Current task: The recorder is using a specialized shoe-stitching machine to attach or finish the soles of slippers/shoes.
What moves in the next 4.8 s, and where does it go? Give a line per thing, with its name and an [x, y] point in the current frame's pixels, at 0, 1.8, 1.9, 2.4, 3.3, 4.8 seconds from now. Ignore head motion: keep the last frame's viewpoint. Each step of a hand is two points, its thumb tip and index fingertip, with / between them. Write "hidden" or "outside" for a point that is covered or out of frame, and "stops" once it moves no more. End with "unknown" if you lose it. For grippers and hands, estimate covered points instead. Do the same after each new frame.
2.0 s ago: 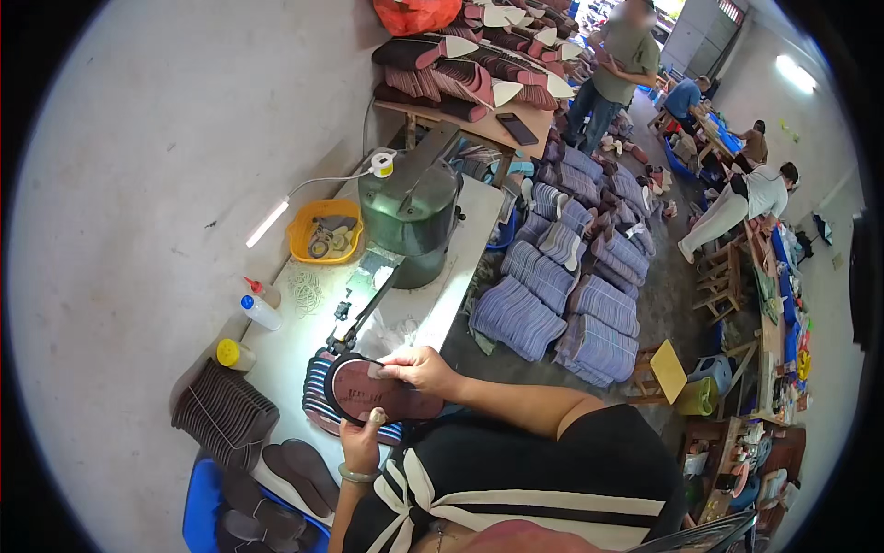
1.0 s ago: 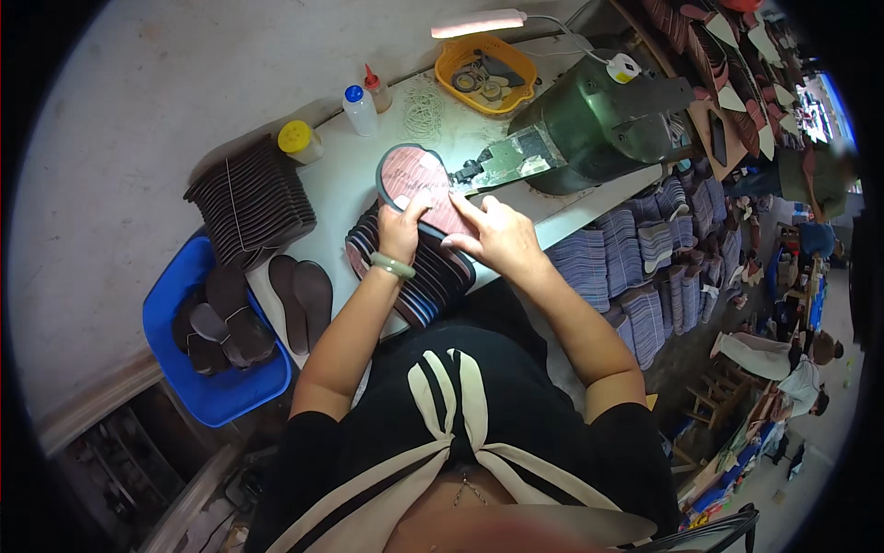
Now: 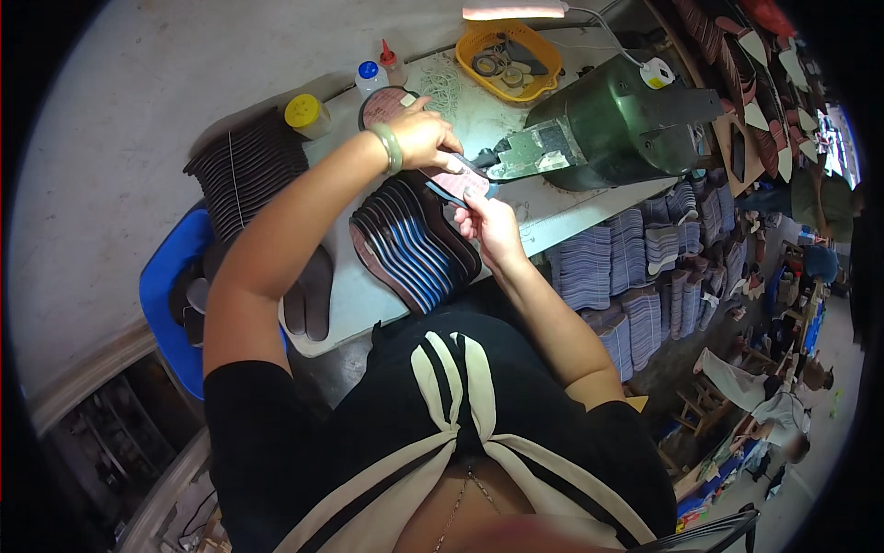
pink and brown insole with dark edging: [431, 149] [474, 223] [474, 219] [451, 186] [422, 191] [463, 222]
left hand: [452, 169]/[456, 156] [448, 151]/[426, 139] [449, 149]/[426, 137] [418, 121]/[389, 111] [434, 171]/[442, 153] [454, 156]/[418, 148]
right hand: [471, 192]/[457, 206] [479, 265]/[466, 266] [477, 261]/[465, 263] [464, 216]/[454, 226] [467, 185]/[460, 206] [490, 232]/[477, 224]

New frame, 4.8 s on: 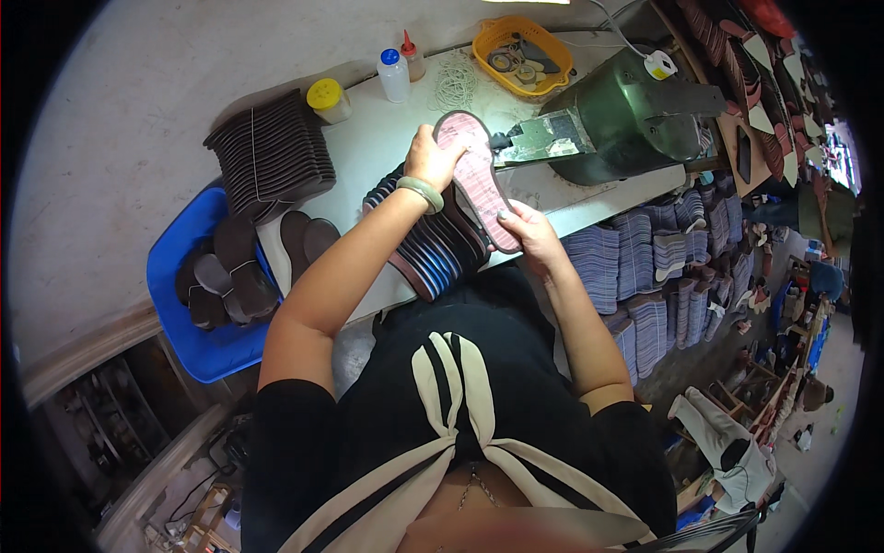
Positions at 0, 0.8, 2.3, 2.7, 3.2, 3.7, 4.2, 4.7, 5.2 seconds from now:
pink and brown insole with dark edging: [477, 180] [320, 247] [336, 238] stops
pink and brown insole with dark edging: hidden [376, 232] [443, 183] [481, 169] [462, 147] [425, 146] [423, 203] [483, 221] [480, 183]
left hand: [468, 141]/[434, 134] [332, 237]/[313, 227] [442, 181]/[450, 172] [462, 148]/[463, 148] [471, 135]/[456, 93] [464, 153]/[470, 146] [460, 165]/[471, 150] [472, 168]/[463, 155] [457, 131]/[443, 117]
right hand: [501, 213]/[488, 207] [380, 282]/[375, 265] [452, 233]/[468, 176] [523, 194]/[525, 167] [490, 184]/[476, 201] [482, 167]/[470, 186] [492, 174]/[483, 192] [482, 277]/[466, 270] [483, 242]/[472, 235]

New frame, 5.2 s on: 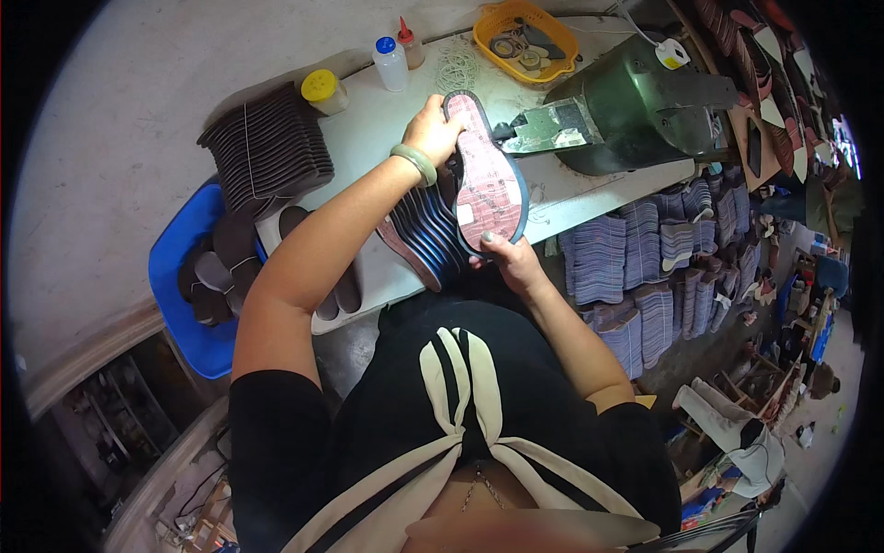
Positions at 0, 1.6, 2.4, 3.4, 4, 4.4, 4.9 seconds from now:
pink and brown insole with dark edging: [483, 174] [432, 178] [474, 194] [424, 180] [336, 271] [345, 258] [345, 258]
pink and brown insole with dark edging: [405, 252] [405, 252] [405, 252] [405, 252] [405, 252] [390, 224] [425, 231]
left hand: [459, 120]/[444, 105] [456, 151]/[448, 132] [470, 150]/[443, 138] [411, 136]/[391, 132] [334, 249]/[312, 239] [404, 237]/[394, 234] [409, 228]/[420, 222]
right hand: [487, 236]/[475, 229] [489, 153]/[483, 179] [486, 231]/[479, 209] [455, 213]/[454, 195] [404, 262]/[401, 251] [420, 241]/[421, 218] [448, 235]/[442, 225]

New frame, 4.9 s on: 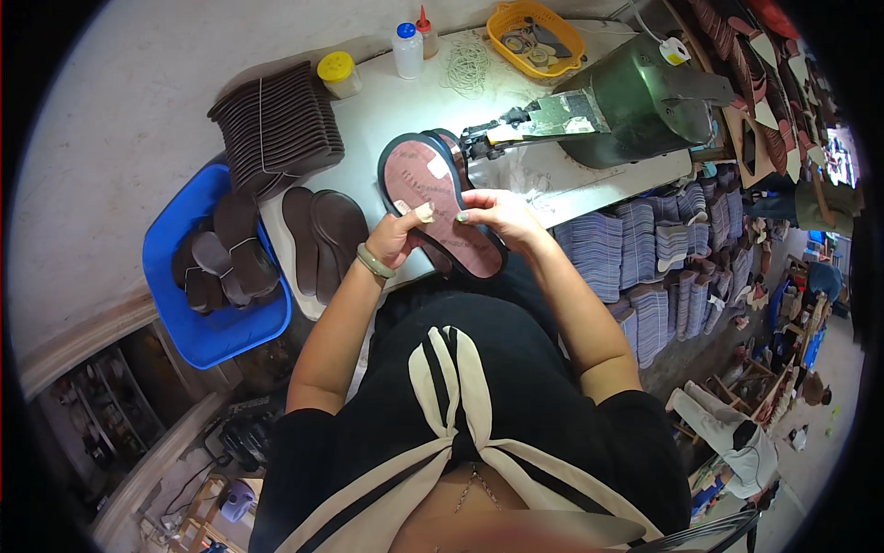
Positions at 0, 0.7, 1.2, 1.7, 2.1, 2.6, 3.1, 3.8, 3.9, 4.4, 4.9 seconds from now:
pink and brown insole with dark edging: [439, 207] [475, 144] [493, 129] [457, 110] [435, 126] [449, 187] [507, 192] [492, 144] [485, 140] [465, 126] [447, 128]
left hand: [420, 208]/[431, 203] [469, 136]/[475, 131] [472, 99]/[454, 101] [485, 127]/[489, 114] [481, 129]/[484, 123] [480, 139]/[481, 123] [493, 137]/[480, 129] [470, 90]/[452, 89] [460, 88]/[443, 88] [477, 133]/[487, 104] [471, 133]/[480, 117]
right hand: [461, 214]/[455, 205] [485, 189]/[498, 142] [528, 175]/[510, 188] [499, 144]/[494, 161] [502, 141]/[498, 162] [503, 140]/[497, 161] [532, 217]/[508, 215] [496, 200]/[482, 204] [496, 192]/[482, 200] [497, 165]/[486, 178] [494, 153]/[488, 173]

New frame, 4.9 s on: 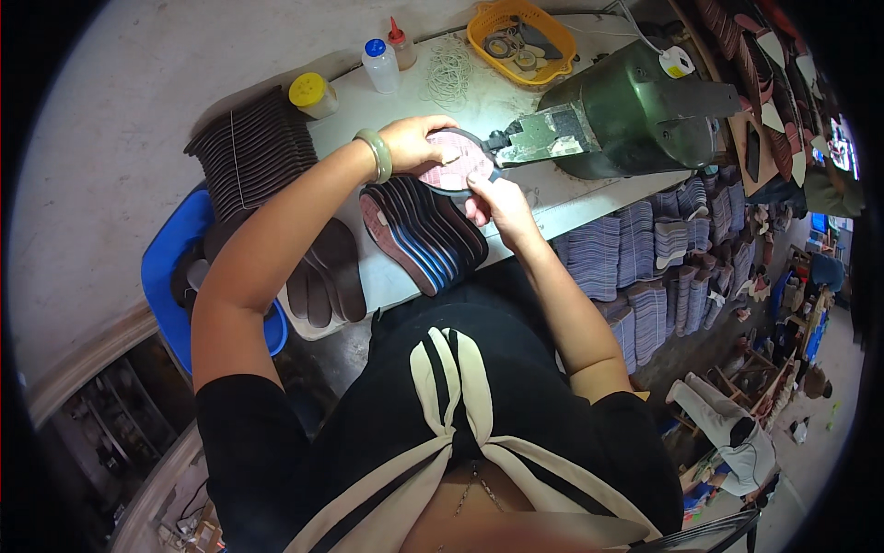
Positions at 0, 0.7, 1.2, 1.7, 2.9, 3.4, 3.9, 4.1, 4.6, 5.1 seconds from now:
pink and brown insole with dark edging: [421, 156] [451, 213] [473, 194] [474, 174] [340, 274] stops
pink and brown insole with dark edging: [389, 242] [389, 242] [389, 242] [389, 242] [382, 258] [396, 297] [418, 249] [419, 221] [467, 170] [460, 139]
left hand: [448, 158]/[459, 137] [458, 167]/[443, 145] [463, 152]/[426, 136] [458, 122]/[422, 123] [387, 243]/[380, 234] [405, 258]/[417, 242] [419, 230]/[426, 222] [430, 216]/[436, 210] [458, 150]/[457, 141] [462, 123]/[436, 80]
right hand: [473, 179]/[468, 200] [487, 175]/[474, 191] [489, 220]/[476, 206] [508, 195]/[495, 186] [416, 257]/[422, 230] [443, 209]/[436, 212] [451, 231]/[445, 223] [448, 225]/[457, 201] [502, 196]/[516, 158] [488, 187]/[469, 201]

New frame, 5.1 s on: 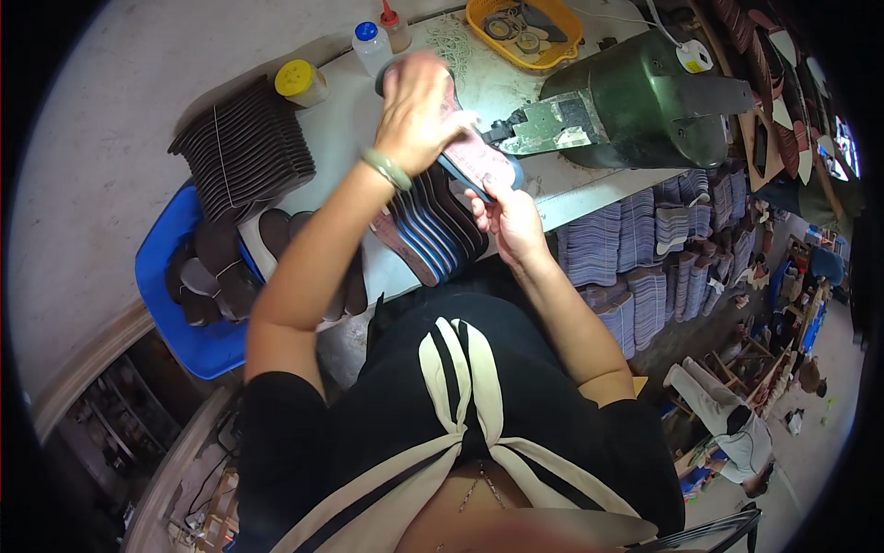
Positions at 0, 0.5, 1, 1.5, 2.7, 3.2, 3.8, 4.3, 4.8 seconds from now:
pink and brown insole with dark edging: [460, 141] [401, 137] [412, 214] [483, 226] [447, 144] [422, 150] [424, 198] [458, 205] [468, 187]
left hand: [459, 111]/[430, 65] [457, 142]/[468, 127] [454, 155]/[465, 132] [470, 157]/[453, 139] [435, 71]/[396, 42] [444, 148]/[462, 125] [442, 157]/[430, 126] [457, 155]/[436, 130] [457, 137]/[423, 121]
right hand: [487, 179]/[467, 194] [478, 160]/[464, 181] [485, 154]/[477, 179] [507, 224]/[487, 222] [471, 188]/[450, 203] [473, 168]/[464, 192] [482, 152]/[478, 176] [484, 197]/[474, 188] [494, 211]/[483, 194]

